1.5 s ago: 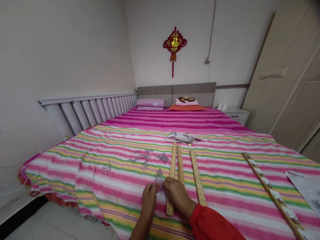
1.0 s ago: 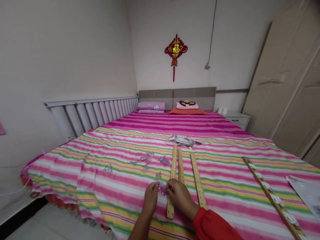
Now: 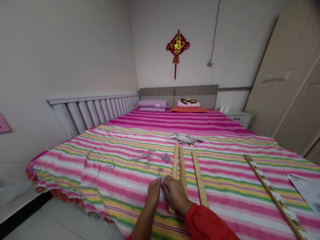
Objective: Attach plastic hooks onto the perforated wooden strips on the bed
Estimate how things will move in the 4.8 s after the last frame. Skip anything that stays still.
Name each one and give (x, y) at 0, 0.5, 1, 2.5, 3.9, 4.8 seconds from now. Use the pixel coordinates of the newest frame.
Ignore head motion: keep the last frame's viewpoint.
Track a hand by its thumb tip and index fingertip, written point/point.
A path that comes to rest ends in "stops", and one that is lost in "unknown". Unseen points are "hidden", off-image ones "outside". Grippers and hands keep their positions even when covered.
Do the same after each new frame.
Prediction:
clear plastic adhesive hook: (162, 182) (187, 191) (204, 204) (221, 228) (207, 205) (204, 205)
left hand: (161, 179)/(162, 179) (163, 179)/(161, 180) (166, 179)/(160, 181) (214, 211)/(209, 218) (200, 201)/(203, 197) (202, 203)/(206, 198)
right hand: (165, 183)/(163, 188) (191, 185)/(192, 192) (210, 198)/(208, 206) (223, 212)/(221, 224) (210, 200)/(210, 205) (207, 200)/(212, 205)

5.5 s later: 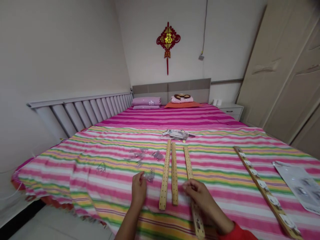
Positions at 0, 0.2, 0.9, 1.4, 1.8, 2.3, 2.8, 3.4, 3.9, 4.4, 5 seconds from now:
clear plastic adhesive hook: (150, 177) (150, 177) (147, 182) (144, 182) (164, 190) (202, 219) (209, 237) (194, 182) stops
left hand: (144, 176)/(145, 172) (144, 178)/(145, 173) (142, 182)/(143, 181) (140, 183)/(139, 183) (161, 193)/(162, 188) (189, 210)/(192, 212) (199, 219)/(202, 219) (190, 183)/(190, 179) (187, 181)/(191, 176) (189, 183)/(195, 180) (189, 183)/(195, 180)
right hand: (182, 185)/(184, 190) (162, 179)/(158, 180) (152, 179)/(152, 184) (153, 173)/(156, 179) (179, 187)/(178, 195) (205, 206)/(199, 213) (207, 227)/(210, 234) (196, 177)/(199, 184) (194, 174)/(198, 181) stops

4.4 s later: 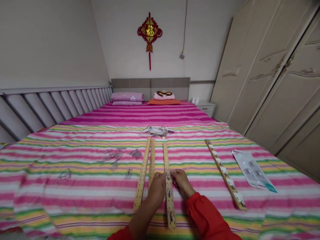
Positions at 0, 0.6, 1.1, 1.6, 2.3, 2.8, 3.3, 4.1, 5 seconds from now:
clear plastic adhesive hook: (129, 173) (129, 173) (127, 173) (133, 179) (147, 191) (166, 203) (168, 199) (169, 169) (167, 163)
left hand: (165, 179)/(171, 175) (165, 179)/(171, 175) (131, 170)/(129, 172) unknown
right hand: (170, 170)/(173, 176) (169, 169)/(173, 175) (174, 168)/(174, 174) (174, 169)/(174, 175) (167, 182)/(168, 189) (169, 191)/(170, 200) (173, 191)/(172, 194) (170, 162)/(173, 168) (168, 157)/(172, 162)

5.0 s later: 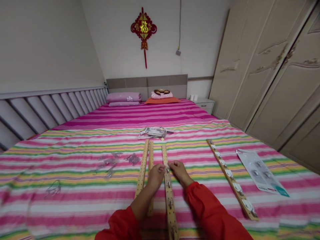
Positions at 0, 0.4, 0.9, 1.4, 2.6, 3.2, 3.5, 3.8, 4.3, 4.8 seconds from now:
clear plastic adhesive hook: (134, 159) (134, 159) (134, 159) (134, 159) (133, 164) (132, 172) (131, 171) (130, 169) (136, 162) (153, 168)
left hand: (164, 170)/(166, 169) (163, 170)/(167, 169) (162, 172)/(167, 168) (162, 173)/(167, 169) (131, 168)/(130, 166) (129, 177)/(129, 171) (129, 179)/(129, 176) (129, 179)/(130, 177) (128, 179)/(129, 176) (125, 178)/(123, 171)

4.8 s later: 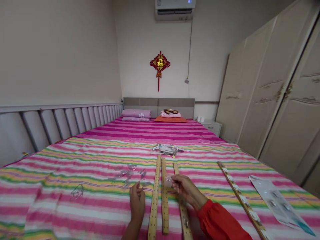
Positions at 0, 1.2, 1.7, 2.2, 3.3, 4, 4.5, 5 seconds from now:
clear plastic adhesive hook: (170, 182) (192, 207) (188, 180) (181, 172) (181, 175) (182, 175) (184, 182) (184, 182)
left hand: (142, 190)/(140, 183) (184, 202)/(181, 208) (180, 178)/(180, 181) (175, 175)/(175, 177) (175, 177)/(175, 174) (177, 177)/(179, 173) (183, 187)/(178, 180) (184, 197)/(180, 187)
right hand: (171, 177)/(174, 178) (191, 205)/(191, 211) (187, 180)/(189, 184) (181, 174)/(184, 179) stops

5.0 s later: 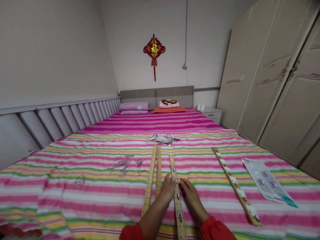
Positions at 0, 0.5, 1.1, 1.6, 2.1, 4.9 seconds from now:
clear plastic adhesive hook: (139, 163) (139, 163) (139, 166) (153, 174) (171, 177) (172, 161)
left hand: (175, 180)/(173, 172) (137, 173)/(138, 171) (139, 171)/(139, 172) (152, 179)/(152, 179) (171, 181)/(169, 181) (171, 162)/(174, 159)
right hand: (180, 181)/(179, 180) (182, 180)/(181, 179) (183, 180)/(182, 179) (182, 179)/(183, 179) (172, 179)/(173, 183) (173, 162)/(176, 163)

